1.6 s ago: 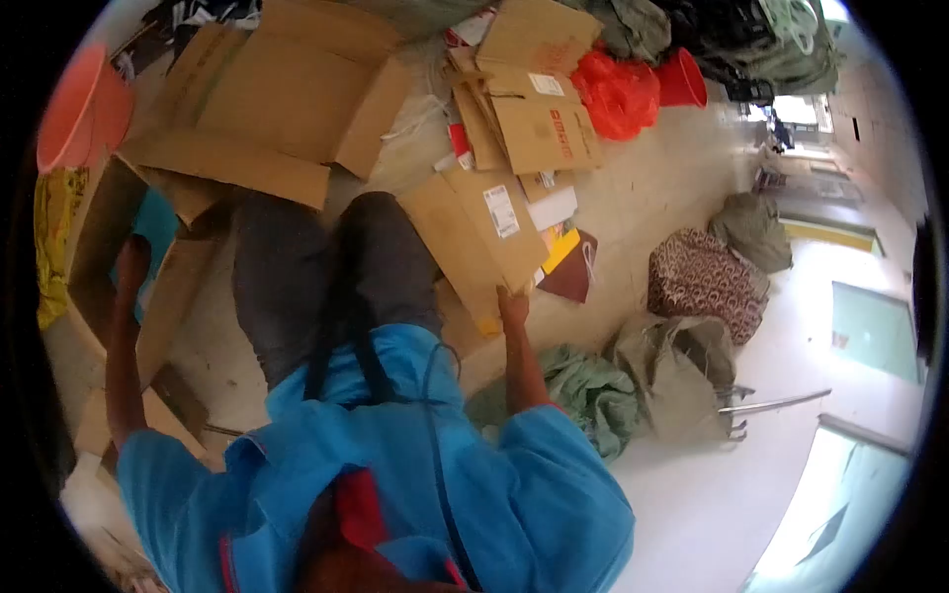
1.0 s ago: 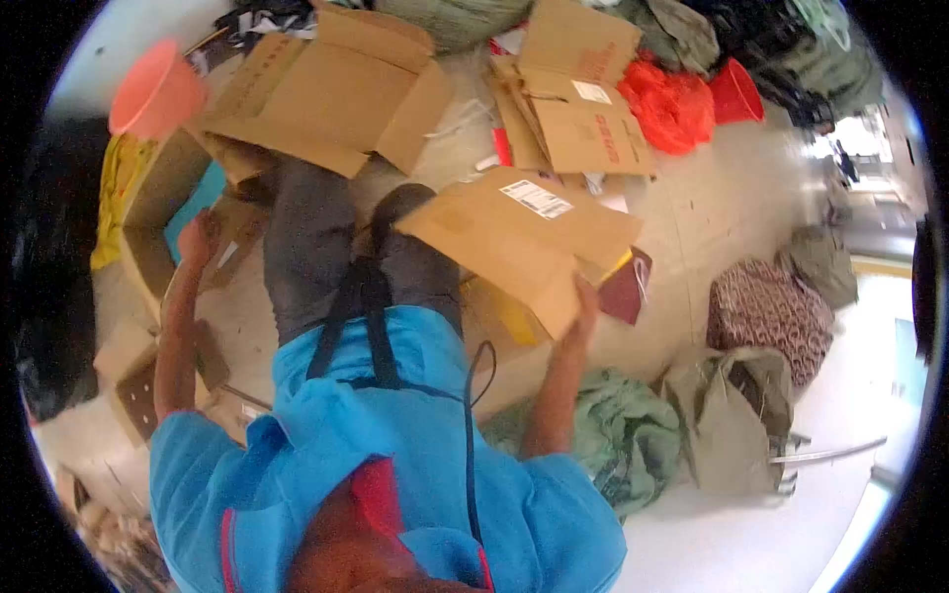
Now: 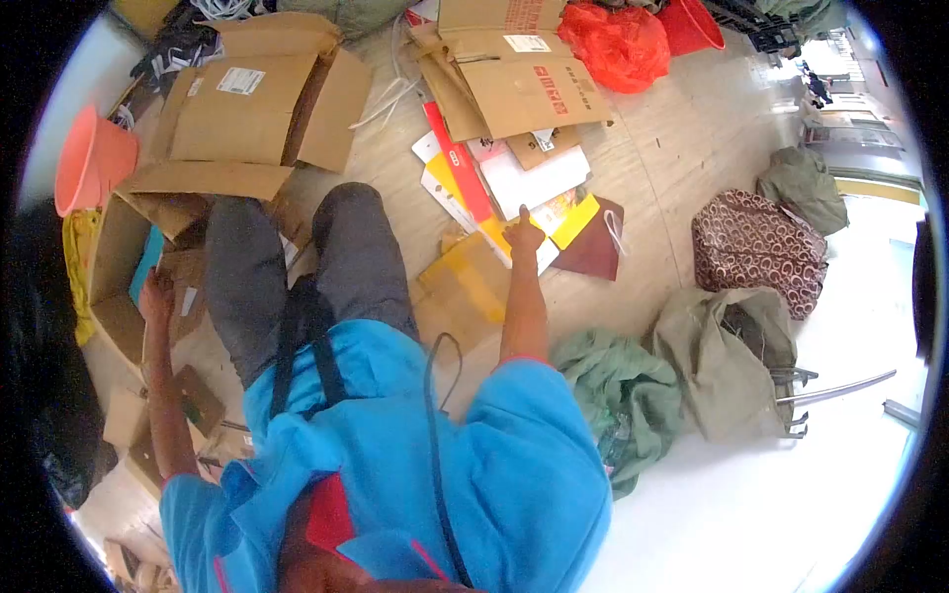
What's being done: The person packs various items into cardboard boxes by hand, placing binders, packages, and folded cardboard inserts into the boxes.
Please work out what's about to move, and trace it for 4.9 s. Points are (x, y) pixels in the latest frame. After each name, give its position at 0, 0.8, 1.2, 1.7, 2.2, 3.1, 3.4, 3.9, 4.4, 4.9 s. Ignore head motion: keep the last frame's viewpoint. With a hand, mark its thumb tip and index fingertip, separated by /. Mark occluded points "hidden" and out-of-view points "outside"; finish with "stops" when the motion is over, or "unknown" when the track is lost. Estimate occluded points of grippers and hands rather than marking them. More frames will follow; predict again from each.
curved white paper sheet: hidden hidden hidden (440, 144) (440, 144) (393, 167) (219, 222) (122, 275) (133, 262) (141, 269)
pink and white flattened gift box: (531, 172) (519, 128) (448, 137) (494, 228) (432, 264) stops
red flattened box with barcode: (457, 163) (431, 154) (427, 204) (424, 255) (429, 272) stops
folded brown carton with shipping label: (452, 92) (453, 56) (384, 50) (403, 85) (403, 85) (403, 85) (403, 85) (403, 85) (403, 85) (396, 89)
large flattened carton with red print: (516, 62) (523, 32) (549, 40) (516, 51) stops
flattened brown carton with black logo: (543, 145) (530, 93) (477, 125) (405, 177) (405, 177) hidden hidden hidden (361, 172) (379, 143)
left hand: (167, 278)/(153, 266) (171, 275)/(155, 269) (169, 277)/(156, 267) (169, 281)/(155, 265) (168, 278)/(157, 267) (193, 257)/(194, 246) (205, 252)/(217, 233) (116, 281)/(122, 269) (145, 258)/(149, 254) (157, 247)/(162, 256)
right hand: (519, 210)/(514, 214) (480, 151)/(479, 158) (386, 220)/(407, 227) (492, 279)/(495, 275) (476, 187)/(474, 194) (465, 215)/(459, 212) (306, 216)/(309, 210) (274, 213)/(277, 217) (403, 186)/(403, 193) (424, 132)/(430, 147)

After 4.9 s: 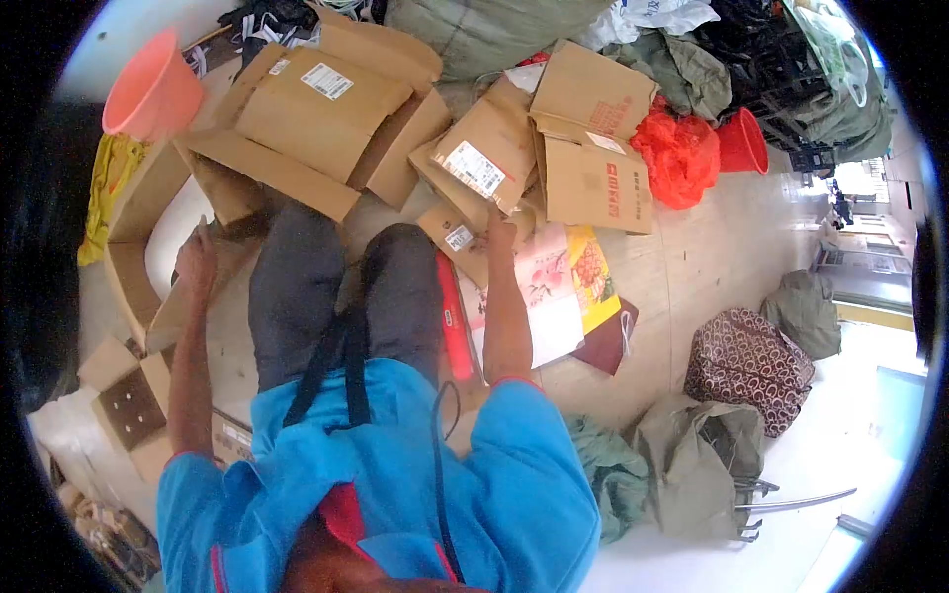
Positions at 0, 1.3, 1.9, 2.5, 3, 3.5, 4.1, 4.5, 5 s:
red and white KFC carton: (528, 71) (528, 71) (528, 71) (528, 71) (536, 78) (555, 164) (370, 196) (98, 245) (166, 209)
folded brown carton with shipping label: (482, 156) (538, 282) (526, 275) stops
large flattened carton with red print: (590, 136) (590, 136) (590, 136) (606, 148) (613, 159) stops
flattened brown carton with black logo: (460, 237) (460, 237) (474, 188) (478, 196) stops
white plastic strap loop: hidden (480, 120) (480, 120) (480, 120) (480, 120) (489, 187) (462, 199) (442, 207) (442, 207)
left hand: (203, 221)/(203, 230) (208, 222)/(207, 221) (359, 141)/(350, 126) (369, 150)/(365, 120) (359, 168)/(363, 132) (369, 144)/(365, 127) (343, 222)/(344, 205) (95, 265)/(96, 258) (158, 229)/(166, 224)
right hand: (490, 201)/(489, 215) (510, 349)/(504, 358) (487, 174)/(482, 182) (546, 94)/(569, 97) (537, 70)/(544, 79) (551, 196)/(548, 199) (382, 251)/(390, 240) (381, 288)/(380, 286) (414, 300)/(415, 307)

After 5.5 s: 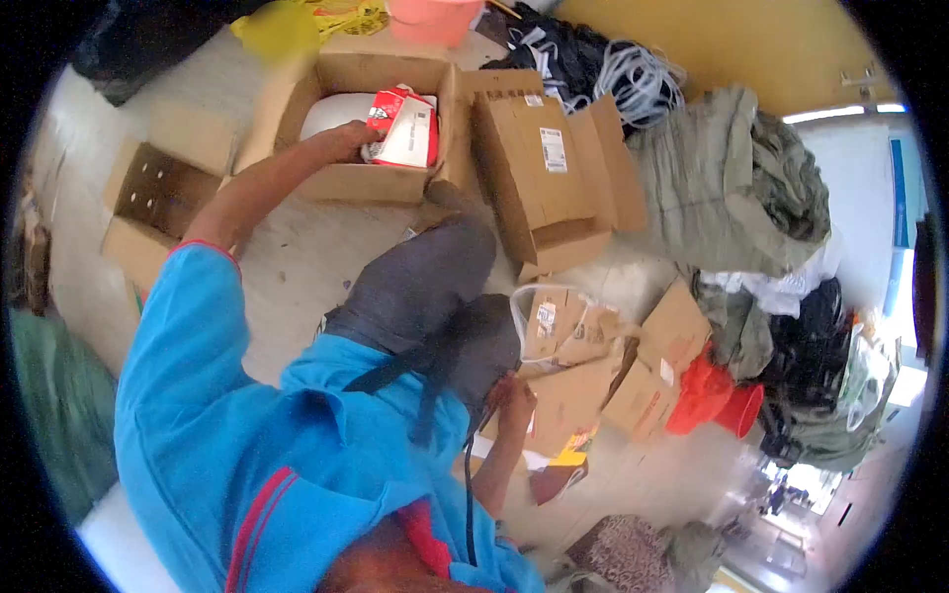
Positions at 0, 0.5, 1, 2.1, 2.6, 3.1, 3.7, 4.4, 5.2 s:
pink and white flattened gift box: (493, 434) (493, 434) (493, 434) (528, 406) (535, 408) (591, 430) (592, 357) (504, 394) (479, 395)
folded brown carton with shipping label: (566, 403) (566, 403) (562, 404) (549, 280) stops
left hand: (375, 156)/(375, 148) (388, 150)/(383, 153) (354, 134)/(351, 134) (524, 283)/(526, 263) (525, 278)/(522, 262) (522, 392)/(567, 375) (540, 339)/(542, 313) (479, 362)/(471, 338) (485, 329)/(445, 338)
right hand: (515, 377)/(506, 377) (504, 436)/(493, 438) (529, 438)/(517, 436) (503, 428)/(501, 437) (511, 454)/(502, 450) (583, 448)/(572, 447) (616, 438)/(631, 444) (533, 464)/(535, 455) (535, 451)/(517, 455)

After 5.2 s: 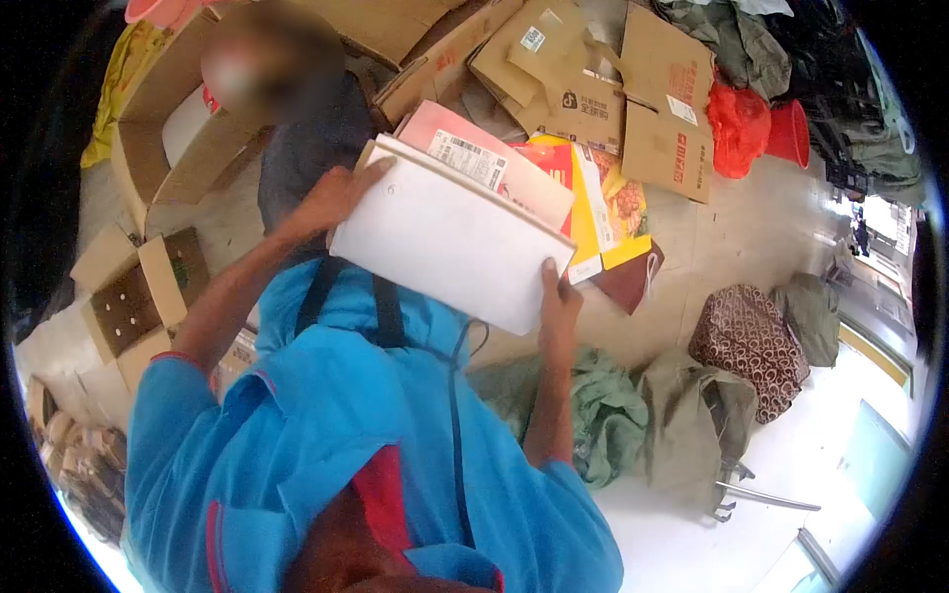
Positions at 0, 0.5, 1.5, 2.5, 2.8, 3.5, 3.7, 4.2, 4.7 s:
pink and white flattened gift box: (457, 234) (452, 220) (467, 273) (369, 176) (162, 96) (183, 97) (181, 96) (190, 93) (201, 104)
left hand: (384, 163)/(367, 202) (408, 166)/(395, 160) (364, 327)/(383, 243) (226, 224)/(217, 164) (115, 146)/(123, 151) (126, 125)/(105, 141) (127, 126)/(104, 147) (139, 119)/(113, 137) (152, 127)/(151, 110)
right hand: (554, 265)/(543, 278) (519, 268)/(522, 262) (502, 221)/(510, 210) (505, 46)/(470, 78) (199, 2)/outside (226, 44)/(258, 34) (221, 52)/(254, 41) (224, 73)/(242, 56) (185, 73)/(204, 44)

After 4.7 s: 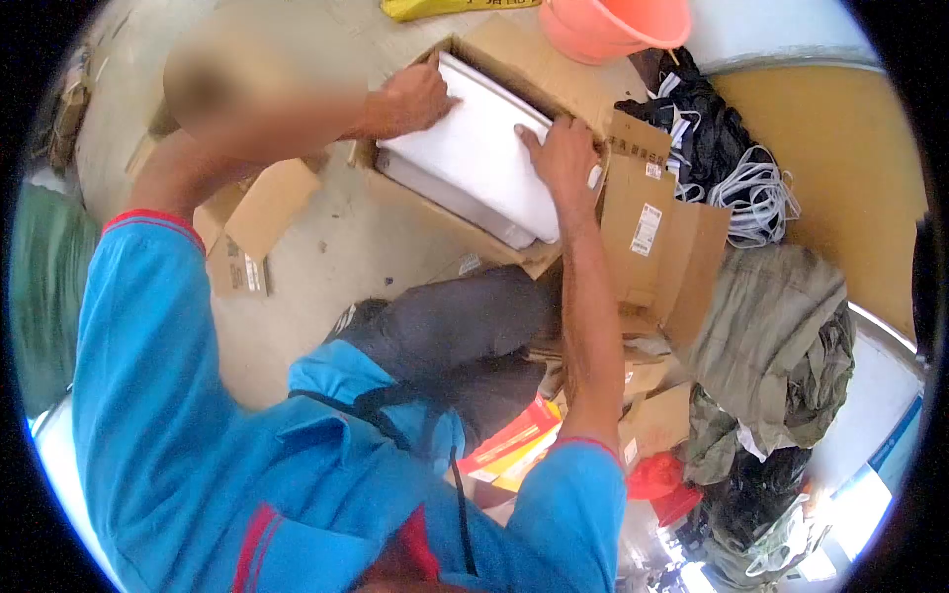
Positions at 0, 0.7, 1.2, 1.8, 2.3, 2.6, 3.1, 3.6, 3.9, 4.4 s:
pink and white flattened gift box: (482, 151) (473, 163) (474, 165) (472, 165) (464, 88) (460, 78) (476, 69) stops
red flattened box with barcode: (512, 439) (512, 439) (512, 439) (512, 439) (512, 439) (512, 439) (490, 372) (511, 423) (546, 419) (519, 445)
left hand: (443, 97)/(462, 79) (479, 124)/(490, 109) (470, 126)/(482, 111) (463, 125)/(473, 110) (455, 63)/(463, 54) (449, 51)/(461, 40) (468, 94)/(470, 83) (451, 129)/(461, 118) (480, 320)/(496, 302) (480, 366)/(497, 350)
right hand: (523, 132)/(558, 134) (519, 135)/(529, 142) (512, 144)/(525, 141) (478, 187)/(508, 182) (481, 105)/(490, 111) (540, 315)/(537, 318) (455, 396)/(458, 401) (483, 465)/(491, 461) (503, 492)/(519, 485) (528, 480)/(539, 468)

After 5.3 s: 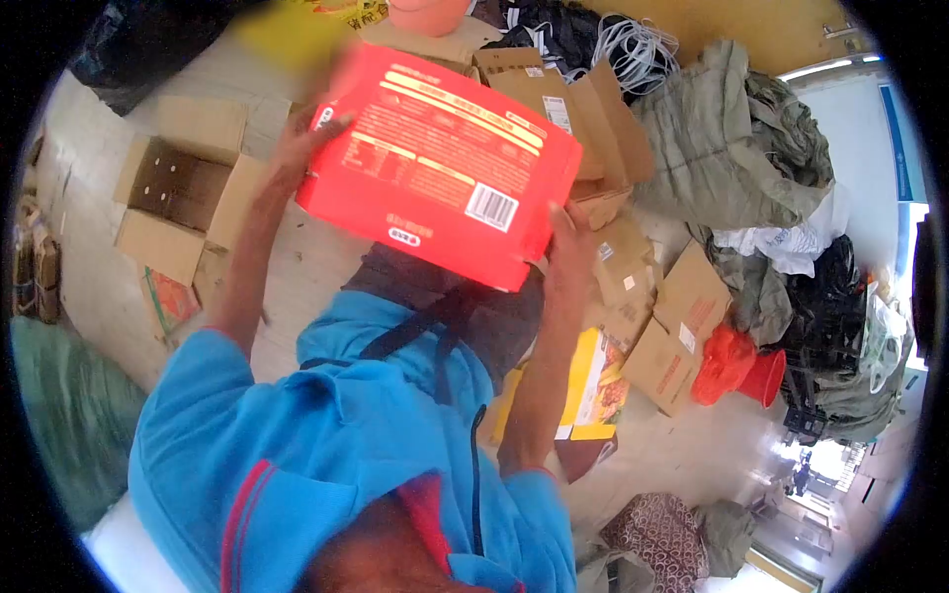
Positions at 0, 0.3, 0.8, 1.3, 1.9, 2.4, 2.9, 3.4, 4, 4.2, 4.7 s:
red flattened box with barcode: (440, 163) (408, 145) (407, 103) (394, 96) (389, 114) (397, 110) stops
left hand: (354, 121)/(356, 114) (311, 113)/(328, 110) (329, 77)/(321, 71) (349, 77)/(337, 87) (356, 92)/(332, 100) (358, 104)/(339, 110) (357, 110)/(338, 119) (359, 121)/(339, 108) (359, 146)/(366, 105) stops
right hand: (562, 211)/(560, 203) (478, 161)/(490, 151) (466, 126)/(470, 117) (435, 104)/(439, 106) (427, 108)/(446, 116) (425, 114)/(442, 121) (416, 148)/(434, 143) (415, 151)/(430, 147) (402, 157)/(433, 148) (404, 167)/(427, 146) (427, 129)/(446, 99)

